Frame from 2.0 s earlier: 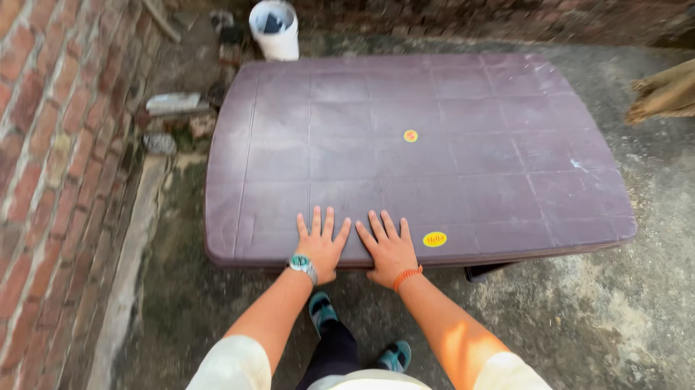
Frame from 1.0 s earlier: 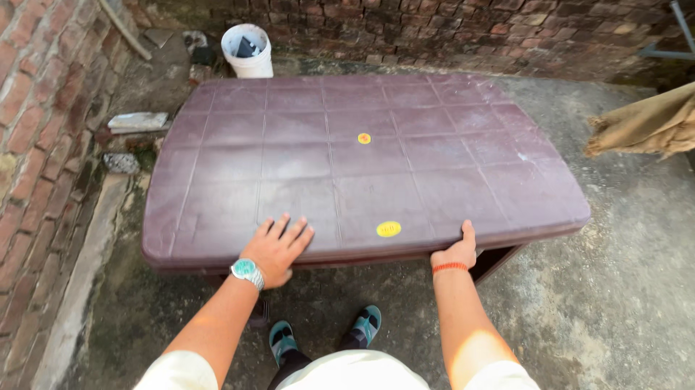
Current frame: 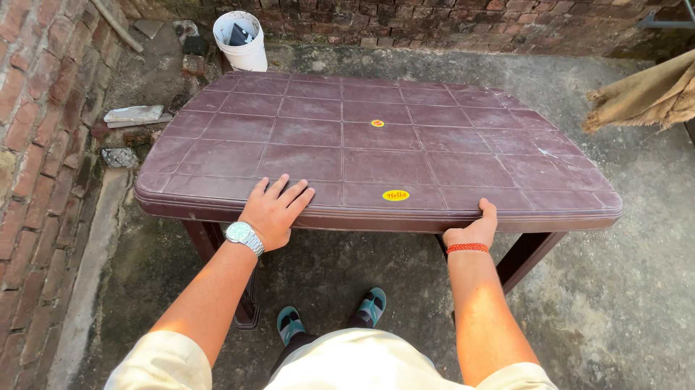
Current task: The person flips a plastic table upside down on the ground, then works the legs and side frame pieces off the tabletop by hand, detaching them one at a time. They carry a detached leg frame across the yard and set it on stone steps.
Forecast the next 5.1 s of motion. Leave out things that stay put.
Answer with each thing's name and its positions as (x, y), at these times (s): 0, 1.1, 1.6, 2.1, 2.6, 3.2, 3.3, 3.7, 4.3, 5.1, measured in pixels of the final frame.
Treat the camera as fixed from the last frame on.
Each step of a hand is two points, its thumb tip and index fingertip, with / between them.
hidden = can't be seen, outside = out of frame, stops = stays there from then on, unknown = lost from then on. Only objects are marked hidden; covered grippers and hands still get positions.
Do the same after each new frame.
maroon plastic table: (375, 152) (374, 160) (375, 153) (377, 141) (377, 124) (372, 105) (371, 103) (373, 93) (368, 116) (367, 160)
left hand: (285, 220)/(309, 189) (288, 223)/(316, 192) (295, 205)/(315, 170) (302, 181)/(310, 148) (299, 144)/(306, 124) (303, 118)/(310, 101) (304, 116)/(310, 100) (304, 103)/(315, 84) (306, 107)/(323, 90) (308, 155)/(326, 142)
right hand: (483, 199)/(477, 196) (493, 192)/(490, 191) (496, 179)/(488, 182) (428, 188)/(468, 155) (418, 157)/(411, 127) (419, 133)/(410, 103) (420, 130)/(411, 101) (420, 115)/(407, 83) (414, 113)/(398, 88) (409, 163)/(395, 144)

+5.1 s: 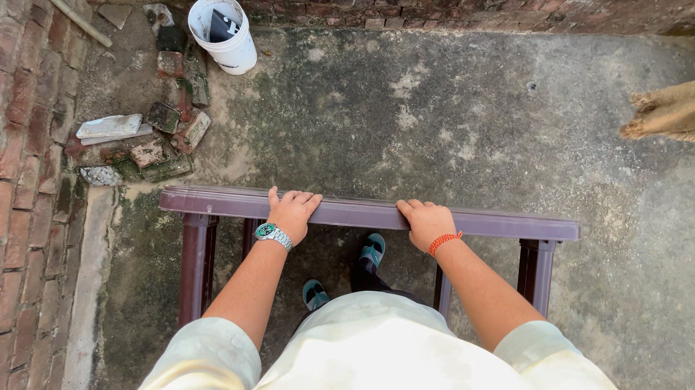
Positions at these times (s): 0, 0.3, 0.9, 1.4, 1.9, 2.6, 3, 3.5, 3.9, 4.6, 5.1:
maroon plastic table: (367, 214) (366, 220) (357, 240) (354, 242) (350, 241) (354, 231) stops
left hand: (298, 215)/(319, 197) (295, 221)/(318, 202) (286, 245)/(308, 225) (274, 250)/(299, 229) (271, 245)/(293, 223) (294, 279)/(301, 239) (284, 289)/(289, 247) (282, 344)/(279, 303) outside/(251, 373) outside outside
right hand: (415, 229)/(400, 204) (414, 233)/(398, 208) (402, 250)/(386, 228) (390, 257)/(376, 230) (382, 245)/(368, 222) (366, 264)/(363, 230) (337, 275)/(332, 241) (328, 335)/(319, 303) outside/(285, 381) outside outside

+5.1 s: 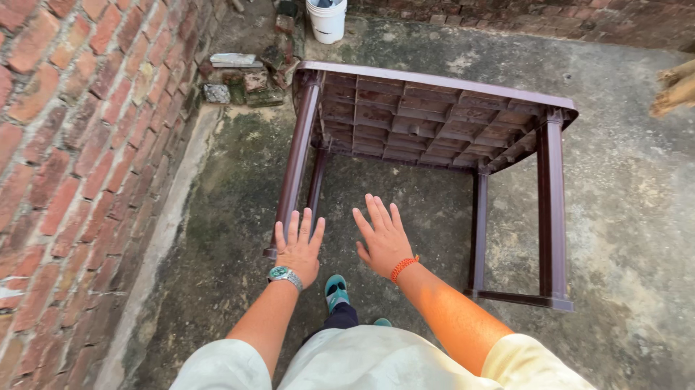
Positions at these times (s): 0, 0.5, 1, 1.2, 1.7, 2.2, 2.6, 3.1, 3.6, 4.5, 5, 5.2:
maroon plastic table: (418, 134) (418, 134) (418, 134) (418, 134) (418, 134) (418, 134) (416, 140) (400, 149) (389, 151) (415, 121) (416, 112) (414, 108)
left hand: (313, 260)/(321, 220) (287, 278)/(300, 238) (261, 278)/(278, 243) (255, 281)/(274, 245) (272, 271)/(274, 235) (277, 274)/(273, 246) (279, 271)/(278, 255) (286, 270)/(282, 258) (283, 263)/(282, 253) (280, 205)/(274, 187) (286, 157)/(282, 144) (294, 149)/(295, 138)
right hand: (358, 244)/(355, 209) (335, 271)/(330, 237) (292, 278)/(295, 243) (283, 282)/(289, 248) (290, 270)/(301, 241) (290, 263)/(314, 261) (289, 266)/(306, 265) (290, 266)/(306, 270) (288, 261)/(303, 263) (285, 195)/(295, 198) (291, 157)/(303, 159) (300, 147)/(310, 149)

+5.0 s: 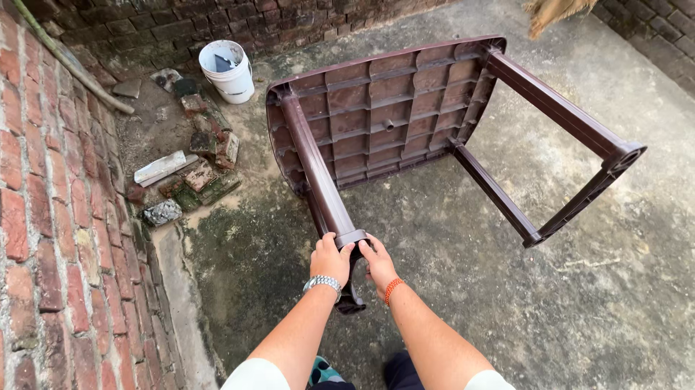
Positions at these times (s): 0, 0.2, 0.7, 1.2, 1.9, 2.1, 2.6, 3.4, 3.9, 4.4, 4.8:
maroon plastic table: (391, 127) (387, 123) (384, 115) (373, 108) (363, 103) (358, 101) (344, 110) (332, 94) (327, 97) stops
left hand: (352, 243)/(333, 231) (357, 229)/(345, 218) (334, 174)/(328, 163) (327, 139)/(322, 128) (318, 117)/(316, 93) (310, 103)/(308, 82) (291, 85)/(288, 69) (259, 55)/(260, 42) (242, 72)/(232, 66) (252, 109)/(251, 113) (291, 150)/(286, 160)
right hand: (360, 239)/(361, 232) (363, 224)/(363, 220) (352, 180)/(350, 172) (323, 161)/(344, 134) (300, 150)/(354, 119) (296, 147)/(346, 114) (291, 122)/(317, 105) (250, 83)/(281, 74) (231, 62)/(259, 58) (240, 77)/(259, 71) (323, 150)/(338, 155)

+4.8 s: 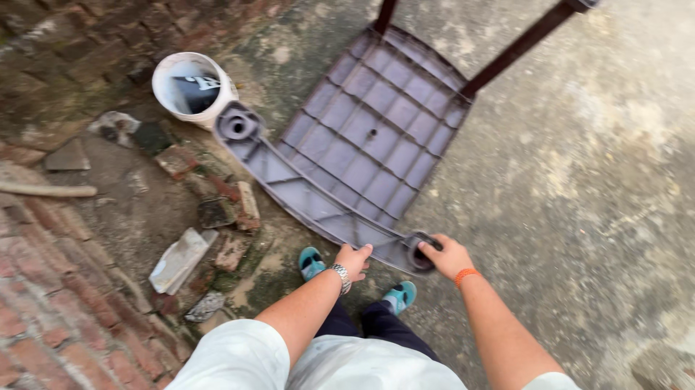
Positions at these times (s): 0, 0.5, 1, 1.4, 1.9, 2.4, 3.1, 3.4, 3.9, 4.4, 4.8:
maroon plastic table: (372, 134) (396, 146) (384, 157) (376, 157) (380, 162) (385, 160) (383, 157) (392, 162) (381, 170) (382, 168) (388, 167)
left hand: (372, 244)/(360, 247) (398, 251)/(387, 247) (365, 260)/(364, 257) (367, 272)/(363, 269) (374, 265)/(364, 264) (376, 263)/(361, 264) (378, 264)/(369, 266) (376, 259)/(359, 265) (380, 266)/(364, 262) (359, 255)/(331, 254) (365, 251)/(339, 255)
right hand: (420, 243)/(430, 235) (417, 246)/(420, 238) (387, 260)/(393, 250) (392, 263)/(398, 252) (396, 263)/(400, 249) (388, 264)/(393, 246) (384, 259)/(387, 239) (383, 258)/(379, 233) (378, 255)/(382, 231) (375, 252)/(369, 226) (380, 255)/(370, 232)

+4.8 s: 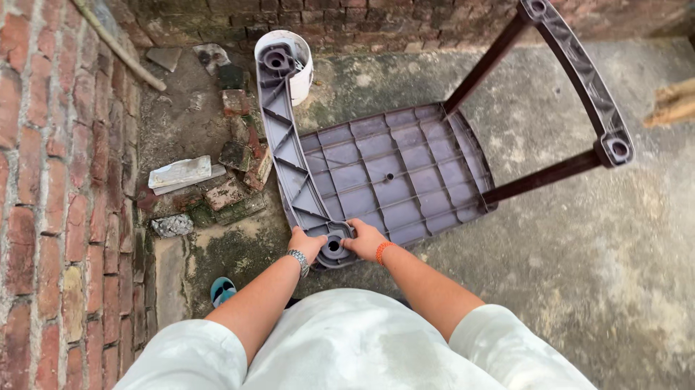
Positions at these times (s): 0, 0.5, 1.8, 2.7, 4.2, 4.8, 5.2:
left hand: (328, 235)/(306, 229) (328, 245)/(318, 240) (332, 248)/(318, 250) stops
right hand: (338, 243)/(342, 223) (341, 246)/(351, 235) (339, 246)/(349, 247) (339, 246)/(349, 246) (337, 238)/(346, 229) (334, 238)/(342, 232) (340, 241)/(347, 238)

